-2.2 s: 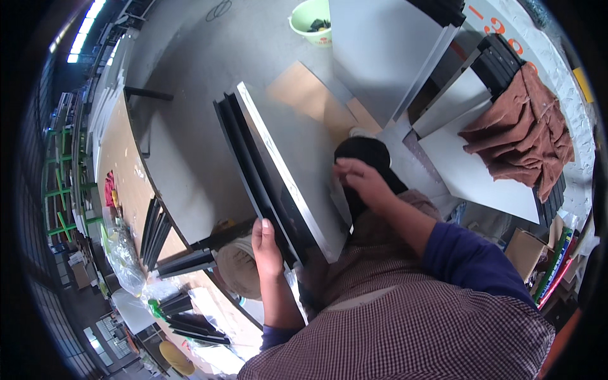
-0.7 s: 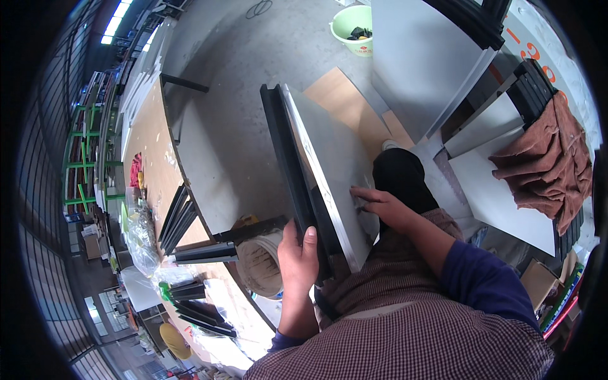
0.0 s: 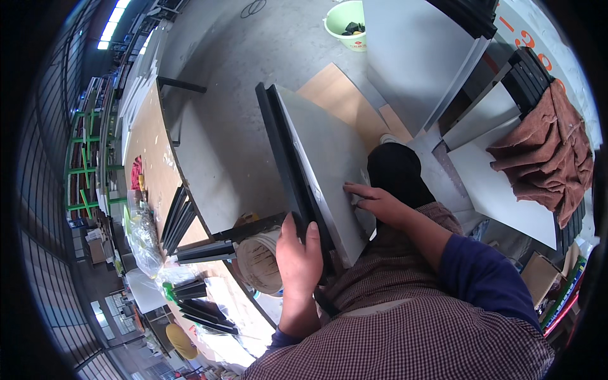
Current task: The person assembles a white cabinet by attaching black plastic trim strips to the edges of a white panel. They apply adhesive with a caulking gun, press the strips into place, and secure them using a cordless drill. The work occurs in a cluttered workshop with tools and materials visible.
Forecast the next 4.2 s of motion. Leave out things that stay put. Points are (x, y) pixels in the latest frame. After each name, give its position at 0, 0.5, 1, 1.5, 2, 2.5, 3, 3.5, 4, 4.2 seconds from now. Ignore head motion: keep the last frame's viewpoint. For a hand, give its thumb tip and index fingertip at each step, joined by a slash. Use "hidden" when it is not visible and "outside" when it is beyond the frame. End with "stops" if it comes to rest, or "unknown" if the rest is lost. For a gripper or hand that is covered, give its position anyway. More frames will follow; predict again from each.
long black plastic trim strip: (292, 176) (290, 175) (291, 174) (291, 174) (297, 180) (299, 179) (300, 180) (307, 170) (333, 150) (328, 143)
left hand: (312, 224)/(291, 215) (308, 224)/(294, 214) (316, 223)/(293, 210) (318, 223)/(293, 210) (318, 221)/(292, 209) (322, 221)/(295, 208) (327, 220)/(298, 206) (339, 215)/(307, 194) (354, 235)/(343, 209) (372, 238)/(348, 209)
right hand: (361, 207)/(345, 188) (359, 207)/(344, 190) (360, 206)/(343, 190) (359, 207)/(343, 189) (360, 206)/(344, 188) (359, 206)/(343, 187) (359, 205)/(344, 188) (356, 260)/(350, 210) (363, 236)/(363, 192) (368, 225)/(363, 196)

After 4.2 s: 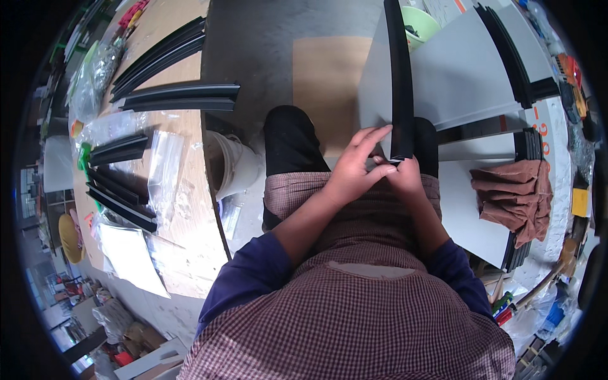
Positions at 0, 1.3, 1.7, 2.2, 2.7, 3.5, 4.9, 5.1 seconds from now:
white cabinet panel: (377, 85) (384, 84) (368, 85) (361, 100) (360, 91) (361, 93) (372, 98) (373, 97)
long black plastic trim strip: (402, 71) (422, 72) (366, 79) (335, 90) (335, 85) (330, 89) (382, 1) outside
left hand: (389, 168)/(388, 129) (367, 122)/(365, 108) (394, 74)/(357, 55) (344, 86)/(340, 79) (340, 87)/(341, 79) (331, 83)/(334, 72) (377, 17)/(379, 4) outside
right hand: (377, 159)/(385, 133) (413, 154)/(417, 149) (370, 181)/(385, 146) (348, 193)/(354, 151) (350, 193)/(360, 151) (351, 195)/(363, 149) (358, 190)/(373, 147) (360, 188)/(375, 147)

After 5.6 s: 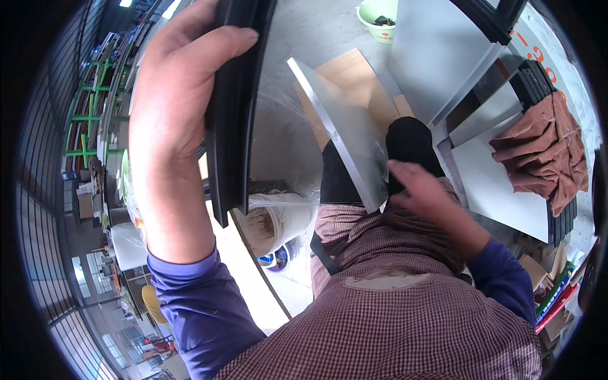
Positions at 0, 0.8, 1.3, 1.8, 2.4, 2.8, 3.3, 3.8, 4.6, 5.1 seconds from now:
white cabinet panel: (347, 133) (347, 133) (347, 133) (347, 133) (347, 133) (347, 133) (338, 124) (338, 123) (341, 121) (342, 117)
long black plastic trim strip: (236, 71) (242, 109) (234, 71) (261, 49) outside (341, 26) (377, 108) (324, 101) (365, 118) (368, 116)
left hand: (241, 24)/outside (288, 67)/(289, 32) (76, 163)/(91, 128) (268, 167)/(273, 154) (333, 176)/(332, 160) (349, 170)/(350, 155) (367, 170)/(368, 151) (373, 170)/(371, 150) (381, 168)/(376, 151) (386, 167)/(379, 153)
right hand: (395, 197)/(391, 161) outside outside outside outside (428, 49)/(443, 67) (405, 117)/(405, 126) (358, 122)/(361, 134) (379, 131)/(384, 137) (377, 127)/(390, 130)

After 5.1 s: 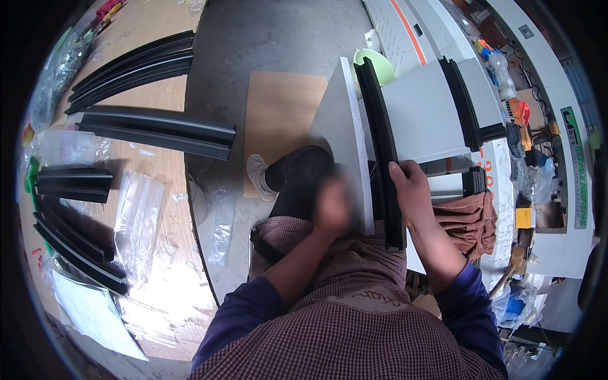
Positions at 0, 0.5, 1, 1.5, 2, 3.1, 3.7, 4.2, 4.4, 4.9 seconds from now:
white cabinet panel: (340, 135) (340, 136) (339, 134) (340, 133) (344, 140) (348, 143) (347, 143) (349, 145) (358, 148) (361, 154)
long black plastic trim strip: (384, 150) (376, 141) (371, 140) (371, 139) (371, 142) (374, 142) (372, 143) stops
left hand: (345, 196)/(345, 182) (345, 194)/(344, 181) (348, 197)/(347, 182) (343, 197)/(345, 185) (351, 197)/(354, 184) (364, 195)/(348, 171) (362, 195)/(349, 172) (355, 197)/(349, 172) (356, 210)/(351, 172) (363, 233)/(350, 174)
right hand: (392, 163)/(392, 170) (385, 150)/(385, 156) (377, 149)/(382, 157) (371, 151)/(383, 157) (371, 148)/(382, 156) (373, 147)/(383, 151) (372, 146)/(382, 153) (401, 181)/(395, 170) (382, 233)/(384, 212) (372, 232)/(376, 216)

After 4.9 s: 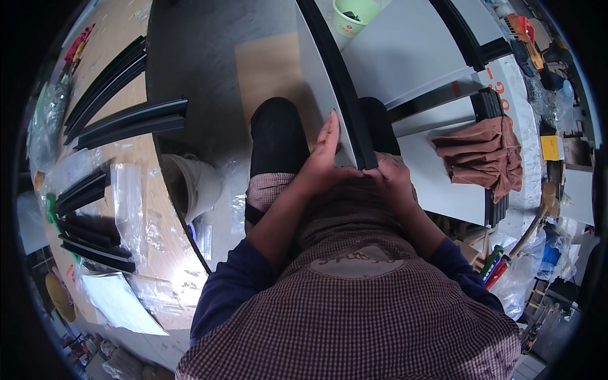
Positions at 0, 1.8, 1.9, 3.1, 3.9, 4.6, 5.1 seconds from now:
white cabinet panel: (321, 84) (338, 91) (337, 92) (347, 71) (343, 80) (347, 80) (343, 86)
long black plastic trim strip: (342, 76) (375, 70) (374, 72) (381, 69) (385, 76) (381, 75) (375, 78)
left hand: (359, 173)/(331, 112) (363, 147)/(353, 113) (363, 147)/(352, 113) (359, 2)/outside (361, 8)/(354, 6) (360, 7)/(355, 6) (358, 0)/(353, 6)
right hand: (366, 170)/(367, 151) (381, 170)/(381, 157) (381, 170)/(381, 158) (389, 181)/(391, 175) (390, 196)/(395, 188) (387, 192)/(391, 178) (380, 176)/(380, 163)

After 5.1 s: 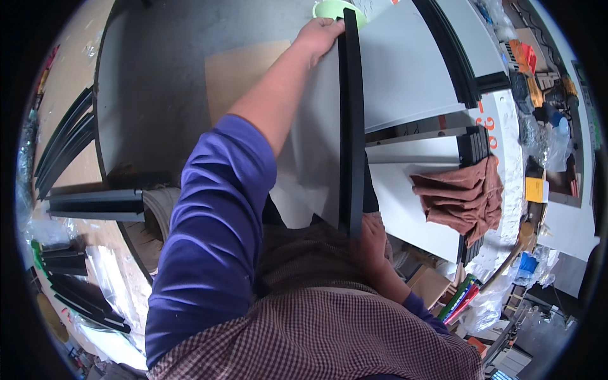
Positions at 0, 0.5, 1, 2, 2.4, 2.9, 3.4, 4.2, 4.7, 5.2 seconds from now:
white cabinet panel: (315, 133) (309, 129) (308, 128) (278, 111) (269, 98) (272, 101) (269, 106) (280, 98) (302, 95) (312, 96)
long black plastic trim strip: (352, 123) (340, 113) (326, 112) (225, 81) (213, 76) (228, 90) (228, 103) (249, 89) (277, 81) (290, 82)
left hand: (340, 22)/(334, 26) (296, 189)/(302, 157) (317, 211)/(305, 167) (197, 201)/(189, 173) (178, 212)/(165, 178) (177, 220)/(165, 205) (149, 259)/(166, 240) (156, 229)/(177, 235) (202, 187)/(166, 168) (296, 102)/(277, 102)
right hand: (352, 230)/(352, 217) (335, 218)/(338, 208) (322, 216)/(326, 197) (320, 63)/(322, 47) (293, 31)/(294, 15) (296, 42)/(304, 30) (304, 49)/(311, 33) (308, 47)/(318, 33) (327, 36)/(319, 29) (332, 45)/(323, 39)

